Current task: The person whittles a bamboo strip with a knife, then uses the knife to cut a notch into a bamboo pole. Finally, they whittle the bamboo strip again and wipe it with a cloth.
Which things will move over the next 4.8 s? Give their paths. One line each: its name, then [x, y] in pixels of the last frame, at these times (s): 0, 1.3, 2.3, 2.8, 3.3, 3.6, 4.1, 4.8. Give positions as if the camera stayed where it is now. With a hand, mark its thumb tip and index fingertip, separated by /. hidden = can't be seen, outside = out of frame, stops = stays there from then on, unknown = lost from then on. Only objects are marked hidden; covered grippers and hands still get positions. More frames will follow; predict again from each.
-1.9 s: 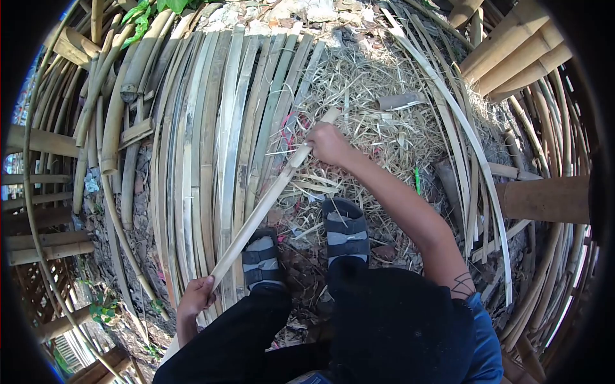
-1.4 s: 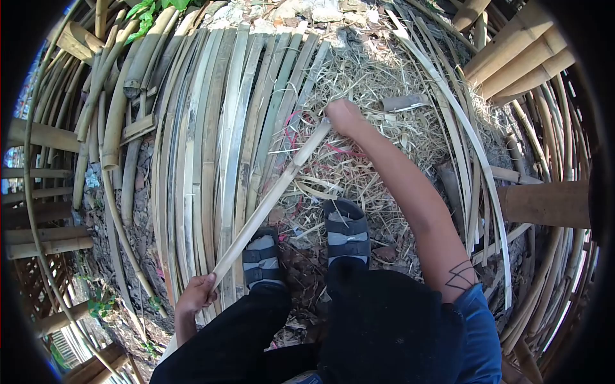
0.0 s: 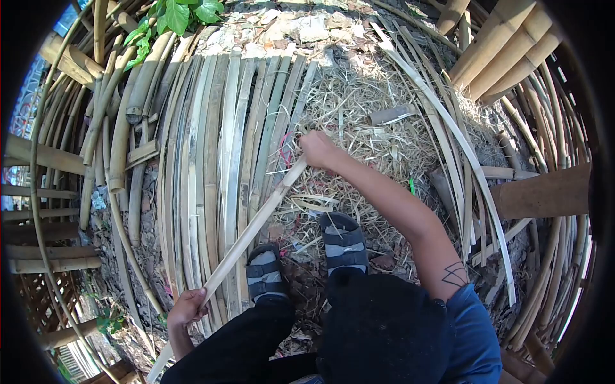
long pale bamboo strip: [244, 240] [111, 216] [113, 223] [115, 224] [265, 210] [280, 218] [214, 185] [259, 115]
small white cloth: hidden [305, 127] [300, 144] [300, 146] [250, 223] [280, 207] [258, 176] [240, 1]
left hand: [203, 287]/[207, 304] [118, 249]/[122, 253] [118, 244]/[123, 252] [118, 240]/[135, 250] [233, 233]/[256, 253] [244, 230]/[265, 253] [174, 180]/[172, 187] [290, 179]/[285, 165]
right hand: [309, 153]/[309, 151] [321, 132]/[321, 131] [317, 147]/[317, 146] [315, 151]/[314, 148] [276, 232]/[260, 230] [293, 204]/[284, 199] [259, 168]/[257, 164] outside

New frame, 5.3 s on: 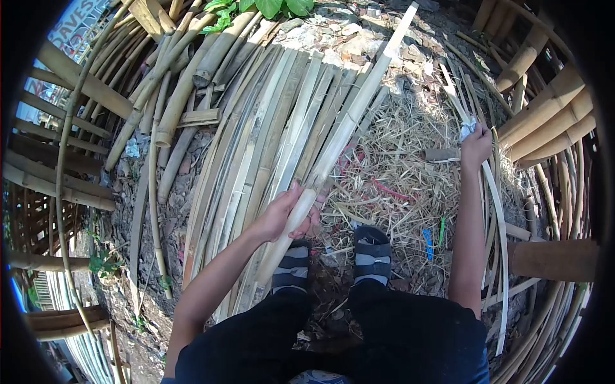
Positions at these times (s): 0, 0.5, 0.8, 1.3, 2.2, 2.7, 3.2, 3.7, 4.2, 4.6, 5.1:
long pale bamboo strip: [336, 146] [369, 201] [364, 207] [364, 207] [362, 204] [365, 203] [370, 201] [358, 203] [350, 207] stops
small white cloth: [467, 130] [330, 220] [326, 232] [380, 190] [378, 188] [395, 168] [411, 148] [428, 155] [403, 159] stops
left hand: [292, 179]/[322, 199] [304, 248]/[306, 260] [291, 263]/[293, 276] [290, 265]/[290, 278] [286, 264]/[285, 277] [287, 267]/[288, 279] [278, 269]/[276, 282] [262, 272]/[258, 285] stops
right hand: [479, 123]/[478, 127] [344, 233]/[338, 222] [339, 244]/[337, 235] [389, 197]/[388, 192] [388, 194]/[385, 190] [406, 174]/[406, 170] [416, 157]/[416, 153] [432, 158]/[429, 154] [407, 163]/[405, 160] [397, 169]/[398, 164] [409, 156]/[409, 153]

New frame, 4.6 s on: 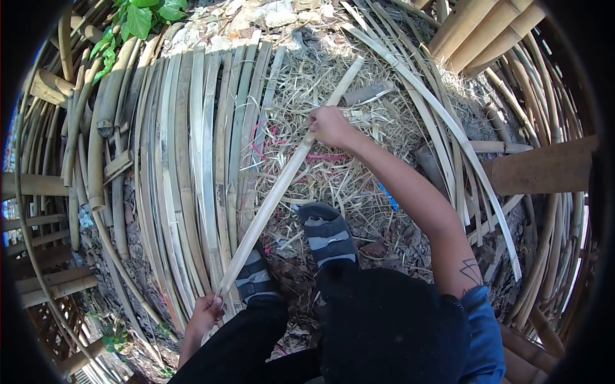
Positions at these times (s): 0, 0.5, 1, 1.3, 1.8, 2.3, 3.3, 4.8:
long pale bamboo strip: [275, 196] [274, 196] [273, 198] [273, 198] [272, 198] [270, 198] [266, 219] [255, 222]
small white cloth: [319, 117] [318, 119] [321, 110] [313, 130] [312, 133] [316, 128] [307, 153] [297, 141]
left hand: [220, 295]/[224, 308] [219, 294]/[222, 308] [217, 294]/[221, 307] [218, 295]/[222, 310] [218, 294]/[220, 308] [214, 295]/[217, 309] [204, 334]/[208, 342] [185, 323]/[192, 328]
right hand: [316, 130]/[316, 124] [325, 110]/[325, 107] [323, 111]/[326, 108] [321, 126]/[316, 125] [319, 130]/[316, 128] [327, 123]/[319, 123] [318, 148]/[310, 148] [310, 129]/[301, 128]

